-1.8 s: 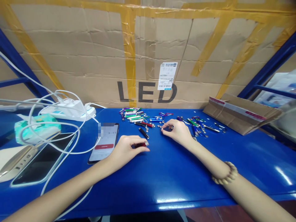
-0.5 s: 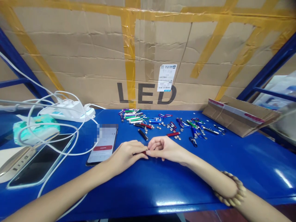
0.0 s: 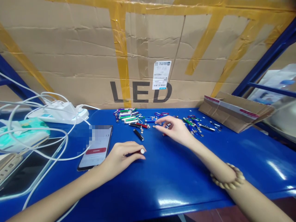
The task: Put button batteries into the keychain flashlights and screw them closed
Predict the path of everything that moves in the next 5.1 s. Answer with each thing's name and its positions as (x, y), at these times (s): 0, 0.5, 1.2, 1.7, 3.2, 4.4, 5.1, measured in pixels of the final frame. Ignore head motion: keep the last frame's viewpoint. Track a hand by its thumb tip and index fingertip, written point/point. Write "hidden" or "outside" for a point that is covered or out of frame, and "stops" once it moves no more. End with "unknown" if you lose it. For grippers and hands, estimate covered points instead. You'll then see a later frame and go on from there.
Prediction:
red flashlight body: (136, 152) (137, 155) (134, 150) (134, 149) (134, 144) (135, 144) (134, 148)
red carabiner end cap: (165, 127) (164, 126) (156, 136) (156, 131) (144, 143) (144, 137) (143, 145)
left hand: (145, 155)/(146, 157) (146, 157)/(148, 160) (144, 151)/(145, 154) (142, 150)/(143, 152) (139, 139)/(140, 136) (143, 146)/(142, 142) (142, 142)/(141, 140)
right hand: (156, 127)/(156, 124) (164, 124)/(163, 124) (153, 127)/(157, 128) (151, 132)/(149, 129) (142, 148)/(138, 141) (145, 136)/(138, 137) (144, 137)/(144, 147)

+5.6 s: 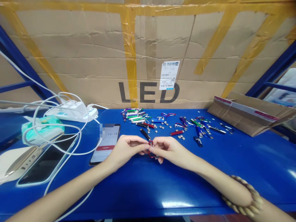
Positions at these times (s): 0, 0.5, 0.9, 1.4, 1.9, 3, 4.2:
red carabiner end cap: (152, 149) (151, 143) (151, 140) (152, 140) (152, 141) stops
left hand: (151, 145)/(150, 145) (147, 137)/(146, 139) (149, 139)/(145, 139) (147, 139)/(146, 140) (150, 141)/(148, 141) (149, 145)/(150, 142) (147, 144)/(152, 143)
right hand: (149, 149)/(154, 153) (152, 153)/(151, 145) (153, 141)/(147, 136) (151, 143)/(148, 134) (153, 141)/(147, 135) (153, 145)/(145, 139) (152, 146)/(143, 137)

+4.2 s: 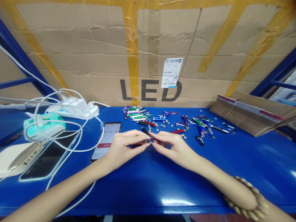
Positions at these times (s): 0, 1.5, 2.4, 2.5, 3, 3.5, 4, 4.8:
red flashlight body: (142, 142) (149, 143) (149, 149) (149, 149) (149, 148) (144, 142) (146, 144) (148, 144)
red carabiner end cap: (154, 141) (157, 143) (157, 148) (157, 147) (158, 149) (156, 139) (155, 144) (159, 147)
left hand: (149, 142)/(153, 141) (147, 144)/(157, 141) (149, 149)/(158, 148) (150, 149)/(158, 147) (150, 150)/(158, 147) (150, 144)/(154, 142) (151, 147)/(152, 144) (153, 152)/(156, 148)
right hand: (153, 144)/(144, 135) (157, 140)/(163, 156) (154, 154)/(145, 143) (155, 155)/(145, 143) (153, 152)/(147, 147) (158, 136)/(150, 134) (156, 137)/(147, 133) (154, 136)/(146, 133)

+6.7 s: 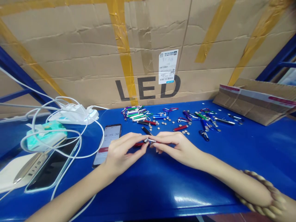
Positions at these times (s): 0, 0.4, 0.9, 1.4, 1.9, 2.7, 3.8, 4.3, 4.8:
red flashlight body: (140, 144) (144, 144) (146, 145) (147, 145) (146, 146) (146, 144) (142, 145) (139, 136) (141, 142)
red carabiner end cap: (153, 141) (152, 141) (153, 142) (153, 142) (150, 142) (149, 139) (168, 126) hidden hidden
left hand: (145, 143)/(149, 139) (144, 143)/(149, 140) (145, 148)/(150, 144) (147, 148)/(151, 145) (151, 151)/(148, 152) (149, 150)/(154, 147) (146, 147)/(146, 146) (141, 131)/(140, 129) (146, 144)/(148, 141)
right hand: (154, 145)/(144, 142) (154, 143)/(146, 141) (154, 147)/(145, 143) (154, 148)/(148, 147) (152, 145)/(148, 149) (150, 139)/(142, 140) (164, 125)/(162, 127) (153, 138)/(146, 130) (151, 137)/(147, 137)

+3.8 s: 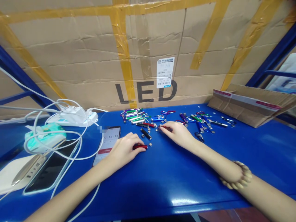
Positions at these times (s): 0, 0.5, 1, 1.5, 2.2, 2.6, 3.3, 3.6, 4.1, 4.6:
red flashlight body: (141, 146) (138, 137) (140, 142) (144, 148) (142, 144) (143, 147) (143, 145) (143, 144) (142, 144) (148, 149)
red carabiner end cap: (166, 128) hidden hidden hidden hidden hidden hidden hidden hidden (160, 127)
silver button battery: (150, 144) (150, 144) hidden hidden hidden (153, 133) (156, 130) (151, 138) (149, 141) (153, 148)
left hand: (145, 148)/(145, 148) (140, 132)/(139, 131) (145, 144)/(147, 141) (150, 149)/(150, 146) (147, 144)/(149, 143) (148, 148)/(149, 146) (147, 145)/(149, 144) (148, 145)/(150, 144) (146, 143)/(150, 143) (148, 150)/(155, 150)
right hand: (161, 127)/(160, 129) (152, 140)/(144, 132) (149, 139)/(145, 138) (152, 137)/(150, 136) (154, 131)/(150, 130) (154, 133)/(151, 130) (155, 130)/(155, 128) (151, 137)/(150, 132) (151, 142)/(148, 137) (154, 150)/(156, 159)

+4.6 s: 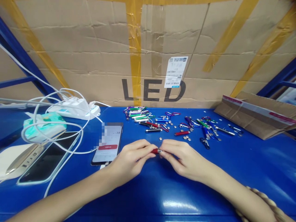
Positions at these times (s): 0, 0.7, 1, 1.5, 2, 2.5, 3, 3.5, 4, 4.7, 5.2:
red flashlight body: (153, 151) (144, 139) (145, 140) (147, 143) (137, 140) (140, 143) (139, 144) (140, 146) (142, 147) (147, 152) (146, 148)
red carabiner end cap: (164, 128) (164, 128) (164, 128) (170, 131) (165, 131) (156, 148) (155, 145) (157, 148) (156, 150) (153, 157) (153, 153)
silver button battery: (159, 150) (148, 136) (148, 137) (151, 139) (138, 132) (142, 136) (140, 136) (142, 140) (145, 141) (151, 148) (149, 145)
left hand: (153, 152)/(161, 153) (150, 141)/(149, 137) (152, 141)/(147, 138) (153, 143)/(152, 141) (152, 142)/(143, 141) (154, 144)/(142, 148) (156, 142)/(142, 148) (158, 145)/(143, 152) (159, 149)/(144, 153) (154, 152)/(147, 160) (154, 150)/(147, 155)
right hand: (161, 152)/(161, 162) (177, 125)/(175, 125) (168, 135)/(164, 127) (171, 133)/(170, 134) (167, 135)/(167, 135) (156, 145)/(155, 146) (153, 151)/(145, 141) (155, 153)/(149, 148) (156, 154)/(146, 141) (153, 160)/(154, 161) (152, 157)/(153, 162)

